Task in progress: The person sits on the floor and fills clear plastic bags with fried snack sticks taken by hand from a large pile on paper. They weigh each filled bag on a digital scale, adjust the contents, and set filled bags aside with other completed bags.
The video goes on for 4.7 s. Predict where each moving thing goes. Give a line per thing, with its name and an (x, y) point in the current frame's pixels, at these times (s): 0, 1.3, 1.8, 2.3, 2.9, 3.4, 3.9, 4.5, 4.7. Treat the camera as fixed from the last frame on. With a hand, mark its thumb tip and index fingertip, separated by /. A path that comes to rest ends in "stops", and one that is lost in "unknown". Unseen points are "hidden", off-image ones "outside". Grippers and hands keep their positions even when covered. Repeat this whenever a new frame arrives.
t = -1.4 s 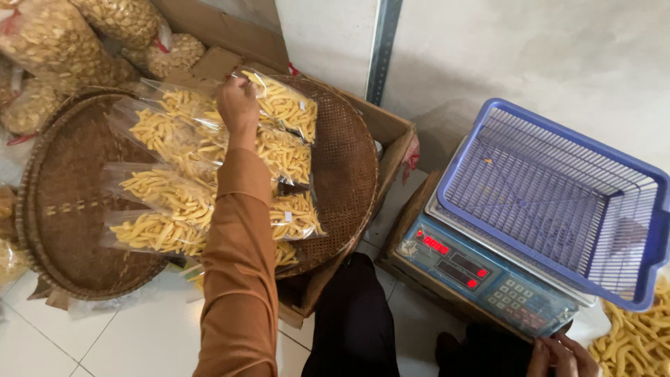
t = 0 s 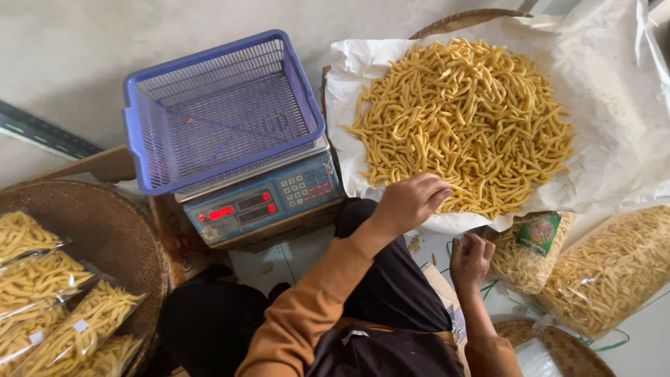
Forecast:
clear plastic bag: hidden (475, 226) (483, 204) (455, 206) (453, 198) (457, 208) (461, 223) (505, 197) (489, 205)
left hand: (446, 195)/(443, 188) (452, 235)/(451, 212) (440, 183)/(455, 187) (449, 195)/(449, 198) (448, 192)/(421, 197) (453, 196)/(434, 201) (452, 227)/(459, 218) (488, 227)/(488, 218) (495, 244)/(495, 236)
right hand: (454, 236)/(465, 229) (496, 226)/(499, 227) (514, 201)/(519, 203) (465, 181)/(465, 192) (486, 169)/(483, 168) (470, 216)/(469, 208) (482, 237)/(458, 222) (520, 248)/(531, 235) (498, 259)/(500, 242)

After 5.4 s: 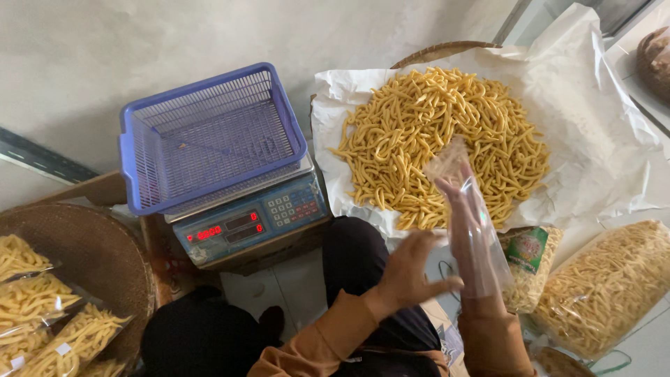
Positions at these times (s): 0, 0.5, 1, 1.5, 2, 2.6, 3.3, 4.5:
clear plastic bag: (469, 215) (410, 199) (400, 168) (391, 157) (398, 150) (402, 149) (398, 141) (382, 137)
handful of yellow snack sticks: hidden hidden hidden hidden (483, 130) (474, 117) (436, 132) (358, 154)
left hand: (453, 274)/(432, 236) (376, 170)/(363, 148) (338, 157)/(355, 149) (327, 154)/(346, 147) (333, 149)/(354, 138) (338, 148)/(357, 140) (339, 147)/(355, 143) (322, 158)/(353, 138)
right hand: (458, 194)/(456, 172) (378, 199)/(374, 169) (534, 112)/(534, 99) (453, 126)/(494, 107) (466, 136)/(483, 116) (460, 136)/(478, 104) (439, 144)/(440, 116) (416, 171)/(449, 129)

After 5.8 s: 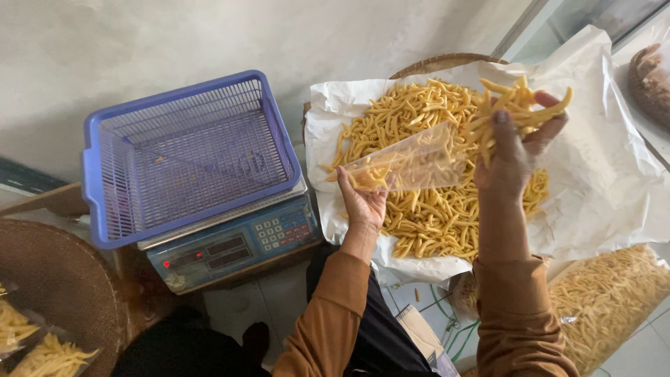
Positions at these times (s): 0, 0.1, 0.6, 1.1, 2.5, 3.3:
clear plastic bag: (406, 162) (404, 160) (403, 156) (414, 158) (449, 175) (447, 193)
handful of yellow snack sticks: (513, 111) (500, 112) (447, 138) hidden hidden hidden
left hand: (333, 165)/(359, 154) (333, 167)/(357, 154) (330, 167)/(355, 153) (352, 162)/(377, 157) (402, 173)/(414, 166) (408, 191)/(421, 172)
right hand: (495, 116)/(540, 100) (471, 121)/(517, 104) (457, 146)/(472, 118) (437, 146)/(424, 127) (485, 186)/(454, 154) (462, 206)/(423, 180)

